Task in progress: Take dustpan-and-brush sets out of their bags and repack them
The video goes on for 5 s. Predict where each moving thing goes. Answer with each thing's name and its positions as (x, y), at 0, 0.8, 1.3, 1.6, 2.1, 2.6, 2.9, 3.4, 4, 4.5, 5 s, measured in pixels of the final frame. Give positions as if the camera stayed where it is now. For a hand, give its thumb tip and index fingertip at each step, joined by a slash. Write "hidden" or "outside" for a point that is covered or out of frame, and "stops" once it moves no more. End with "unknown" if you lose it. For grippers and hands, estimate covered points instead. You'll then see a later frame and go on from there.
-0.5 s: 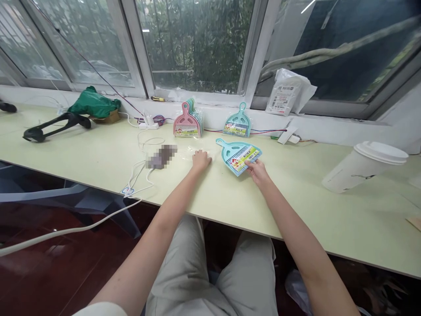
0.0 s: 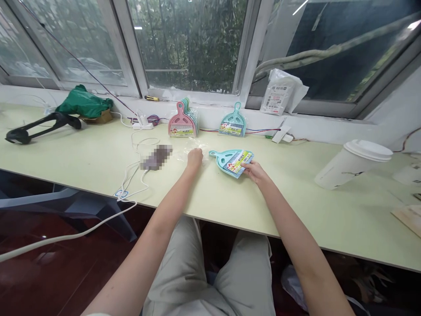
teal dustpan-and-brush set with label: (232, 162) (232, 148) (241, 145) (247, 143) (238, 143) (239, 142) (240, 142) (240, 142) (230, 151) (239, 151) (190, 124)
clear plastic bag: (196, 149) (211, 137) (229, 134) (235, 136) (236, 141) (239, 143) (240, 143) (240, 144) (230, 152) (239, 151) (189, 124)
left hand: (203, 154)/(204, 154) (215, 140)/(214, 140) (235, 154)/(237, 151) (234, 150)/(239, 149) (234, 153)/(231, 149) (235, 155)/(232, 149) (238, 156)/(237, 150) (235, 156)/(234, 149) (222, 154)/(225, 152) (234, 154)/(228, 144) (181, 135)/(178, 129)
right hand: (240, 165)/(240, 160) (236, 156)/(240, 155) (243, 153)/(247, 152) (246, 151)/(250, 150) (240, 152)/(244, 150) (255, 148)/(254, 149) (245, 153)/(251, 149) (245, 153)/(250, 150) (248, 156)/(246, 153) (247, 159)/(250, 152) (201, 133)/(205, 126)

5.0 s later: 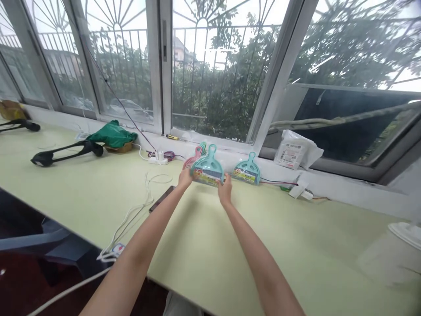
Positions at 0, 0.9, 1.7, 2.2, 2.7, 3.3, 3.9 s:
teal dustpan-and-brush set with label: (208, 169) (196, 165) stops
clear plastic bag: (208, 169) (196, 165) stops
teal dustpan: (248, 170) (248, 170) (247, 168) (251, 174) (250, 214) (259, 220) (249, 214)
small teal brush: (248, 172) (248, 172) (247, 170) (251, 175) (250, 215) (259, 221) (248, 215)
colourful paper label: (245, 177) (245, 177) (243, 175) (248, 180) (244, 220) (253, 225) (247, 219)
clear plastic bag: (248, 170) (248, 170) (247, 168) (251, 174) (250, 213) (258, 219) (247, 212)
left hand: (198, 179)/(196, 173) (189, 169)/(178, 162) (221, 188)/(217, 184) (222, 189)/(220, 183) (222, 202)/(218, 197) (233, 214)/(230, 210) (233, 208)/(230, 199)
right hand: (219, 180)/(223, 174) (202, 174)/(207, 164) (254, 179)/(263, 178) (258, 184)/(260, 185) (264, 221)/(266, 217) (273, 224)/(272, 219) (258, 226)/(256, 218)

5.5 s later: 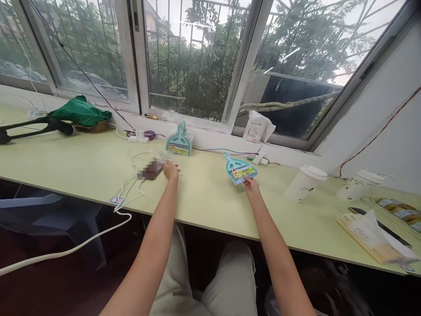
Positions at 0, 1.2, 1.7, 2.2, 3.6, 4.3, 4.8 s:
teal dustpan: (240, 169) (209, 174) (219, 182) (207, 169) (226, 189) (216, 173) (195, 162)
small teal brush: (240, 169) (209, 175) (213, 182) (236, 173) (227, 191) (216, 175) (196, 163)
colourful paper label: (243, 173) (258, 184) (266, 183) (266, 183) (266, 183) (266, 183) (260, 179)
clear plastic bag: (157, 161) (147, 163) stops
left hand: (168, 156)/(174, 158) (201, 166)/(202, 167) (211, 171)/(214, 174) (196, 165)/(199, 169) (212, 181)/(215, 184) (213, 169)/(211, 165) (192, 165)/(189, 160)
right hand: (243, 177)/(247, 174) (250, 180)/(248, 178) (214, 174)/(215, 173) (233, 167)/(234, 172) (219, 184)/(221, 183) (215, 163)/(215, 163) (248, 176)/(250, 174)

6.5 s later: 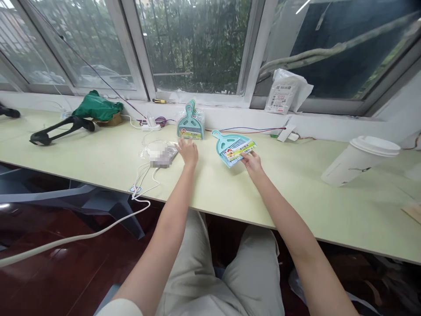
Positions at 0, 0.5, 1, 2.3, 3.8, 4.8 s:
teal dustpan: (234, 148) (240, 147) (234, 160) (233, 146) (236, 143) (233, 141)
small teal brush: (234, 148) (240, 147) (234, 160) (233, 146) (236, 144) (233, 142)
clear plastic bag: (160, 151) (200, 149) (199, 149) (223, 136) (236, 143) (233, 143)
left hand: (194, 145)/(194, 140) (214, 159)/(220, 157) (202, 155)/(204, 155) (222, 146)/(228, 149) (230, 155)/(225, 144) (226, 149)/(224, 145)
right hand: (241, 154)/(245, 150) (248, 153)/(252, 148) (245, 160)/(245, 155) (238, 152)/(242, 149) (251, 147)/(249, 149) (240, 150)/(242, 149)

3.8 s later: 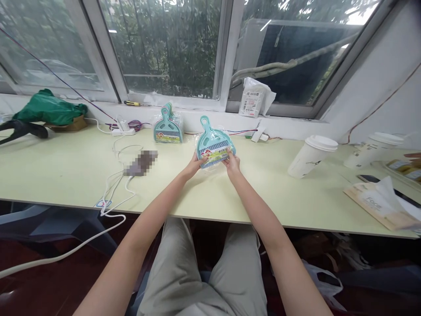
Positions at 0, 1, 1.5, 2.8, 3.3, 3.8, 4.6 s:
teal dustpan: (214, 146) (211, 144) (202, 148) (166, 133) (165, 131) stops
small teal brush: (214, 147) (211, 145) (202, 148) (167, 135) (165, 132) stops
colourful paper label: (216, 154) (213, 152) (206, 152) (168, 144) (165, 139) stops
clear plastic bag: (213, 146) (211, 146) (202, 149) (166, 133) (165, 131) stops
left hand: (209, 157)/(204, 146) (205, 152)/(202, 148) (196, 153)/(195, 148) (160, 143)/(158, 143) (159, 138)/(154, 132) (158, 138)/(153, 131) (193, 152)/(192, 149)
right hand: (228, 148)/(227, 151) (218, 152)/(220, 150) (218, 157)/(217, 150) (179, 144)/(182, 139) (173, 139)/(181, 131) (171, 139)/(181, 131) (199, 153)/(197, 149)

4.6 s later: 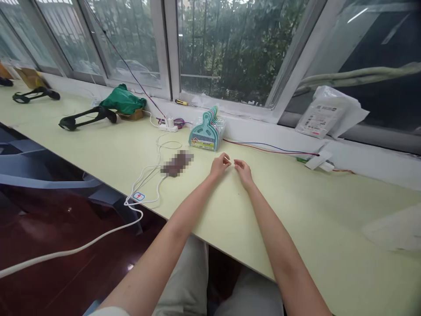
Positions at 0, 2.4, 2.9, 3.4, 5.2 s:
teal dustpan: (204, 134) (204, 134) (205, 133) (222, 130) (265, 173)
small teal brush: (204, 136) (204, 136) (204, 135) (222, 131) (265, 173)
colourful paper label: (203, 143) (203, 143) (203, 143) (220, 141) (268, 181)
clear plastic bag: (204, 134) (204, 134) (205, 133) (222, 130) (179, 134)
left hand: (230, 163)/(230, 159) (210, 152)/(213, 150) (208, 151)/(211, 149) (203, 145)/(202, 143) (166, 128)/(157, 128)

